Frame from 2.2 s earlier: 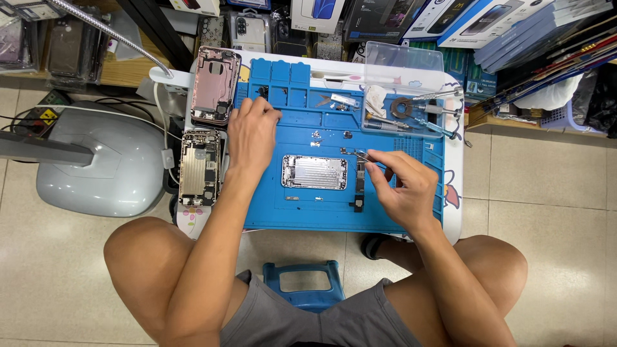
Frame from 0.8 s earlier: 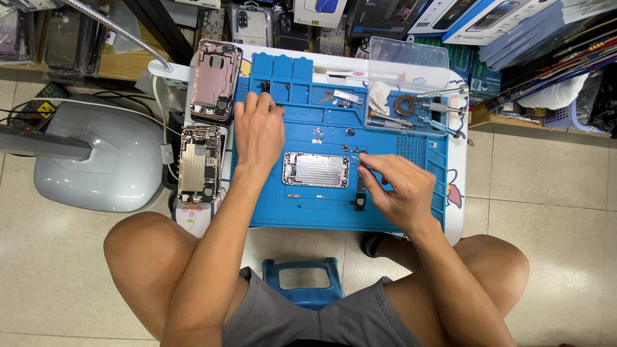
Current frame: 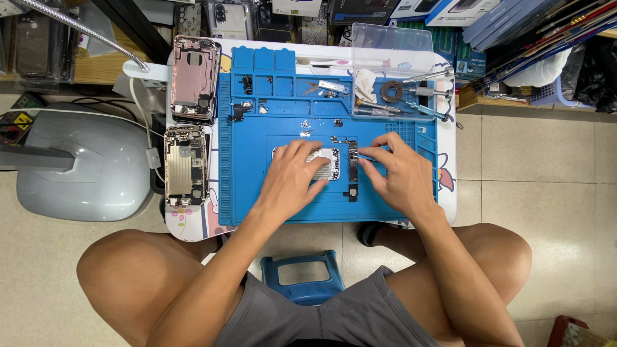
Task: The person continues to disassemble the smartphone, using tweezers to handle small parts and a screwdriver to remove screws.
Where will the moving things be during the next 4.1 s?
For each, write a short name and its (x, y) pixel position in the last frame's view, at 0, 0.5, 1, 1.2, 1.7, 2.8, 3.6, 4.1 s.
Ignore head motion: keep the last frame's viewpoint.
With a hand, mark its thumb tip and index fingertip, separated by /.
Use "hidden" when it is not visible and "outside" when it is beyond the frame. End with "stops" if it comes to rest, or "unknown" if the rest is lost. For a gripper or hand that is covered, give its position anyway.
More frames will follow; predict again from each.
silver phone housing: (310, 164) (308, 163) (309, 163) (308, 164) (308, 164) (326, 158) (302, 168) (301, 166)
metal tweezers: (364, 156) (359, 166) (360, 164) (359, 165) (398, 167) (411, 186) stops
left hand: (323, 181)/(326, 164) (323, 180)/(327, 164) (323, 180)/(330, 161) (323, 180)/(333, 157) (322, 181)/(332, 152) (313, 174)/(329, 133) (296, 182)/(302, 147) (299, 181)/(303, 147)
right hand: (363, 159)/(362, 155) (355, 169)/(355, 166) (359, 169)/(359, 164) (361, 170)/(359, 166) (396, 168)/(396, 162) (362, 157)/(354, 156) (340, 162)/(338, 152) (333, 167)/(337, 147)

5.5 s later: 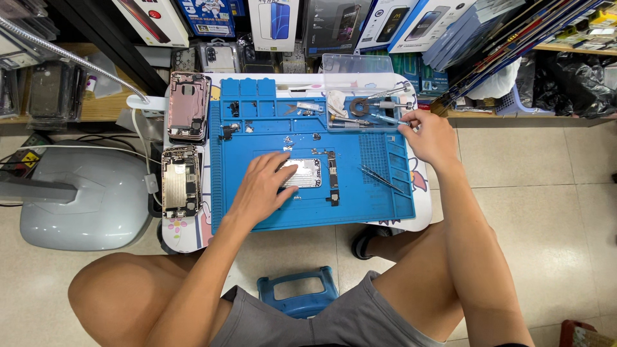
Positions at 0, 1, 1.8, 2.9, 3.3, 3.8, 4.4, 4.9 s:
light blue screwdriver: (389, 120) (344, 165) (321, 168) (298, 160) (297, 159) (302, 161) (307, 163) hidden
left hand: (293, 188)/(297, 169) (295, 188)/(306, 165) (297, 174)/(307, 161) (297, 180)/(300, 169) (289, 180)/(294, 166) stops
right hand: (401, 127)/(403, 121) (363, 142)/(348, 158) (307, 167)/(317, 171) (299, 162)/(300, 160) (300, 159)/(299, 155) stops

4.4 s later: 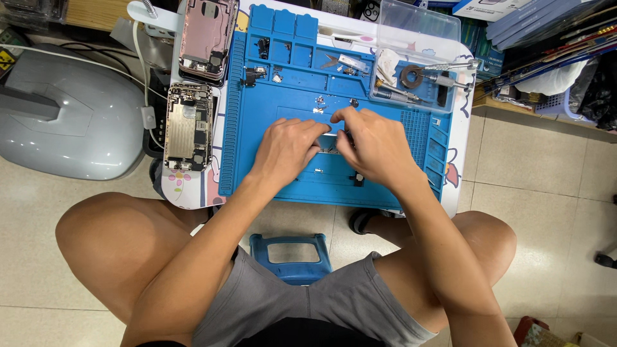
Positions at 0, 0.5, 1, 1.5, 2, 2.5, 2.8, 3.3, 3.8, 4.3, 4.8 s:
light blue screwdriver: (347, 135) hidden hidden hidden hidden (344, 135) (343, 138) (345, 139) (347, 141) (365, 148) (347, 170)
right hand: (339, 129)/(336, 121) (337, 124)/(334, 119) (335, 131)/(333, 122) (335, 124)/(336, 123) (334, 126)/(329, 115) (339, 127)/(334, 119) (338, 131)/(332, 123) (337, 132)/(336, 122) (343, 143)/(344, 136) (352, 147)/(358, 145) (354, 174)/(349, 169)

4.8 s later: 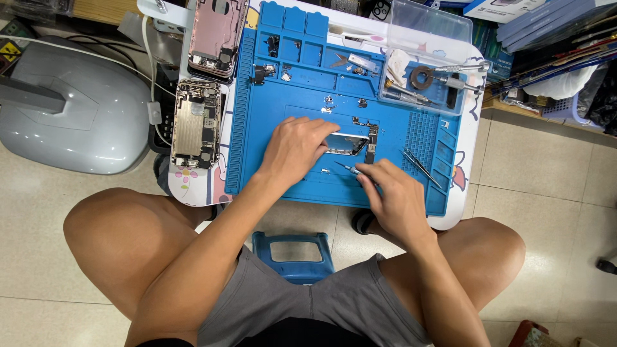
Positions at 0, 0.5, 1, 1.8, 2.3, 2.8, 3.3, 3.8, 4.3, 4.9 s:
light blue screwdriver: (355, 172) (350, 173) (349, 166) hidden hidden (352, 174) (349, 179) (363, 174) (427, 126) (455, 95)
right hand: (362, 176)/(357, 170) (351, 171)/(353, 170) (352, 165)/(354, 165) (356, 170)/(341, 163) (359, 170)/(344, 165) (349, 175)/(343, 164) (342, 181)/(337, 163) (356, 175)/(349, 158) (420, 127)/(422, 119) (450, 97)/(450, 89)

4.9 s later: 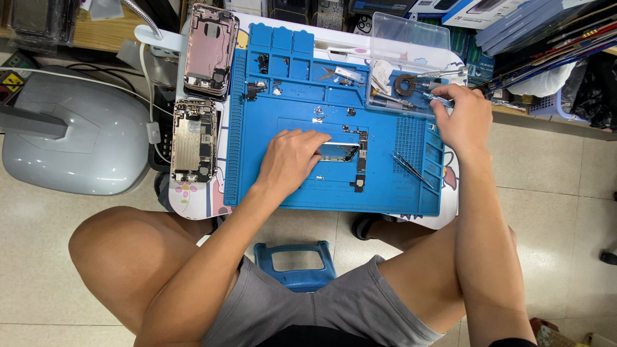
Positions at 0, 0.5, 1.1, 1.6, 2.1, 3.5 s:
metal tweezers: (412, 170) (412, 170) (422, 156) (395, 174) (365, 177) (357, 175)
right hand: (434, 101)/(434, 94) (433, 128)/(433, 128) (421, 161)/(427, 147) (374, 168)/(376, 162) (349, 172)/(350, 170) (344, 170)/(344, 172)

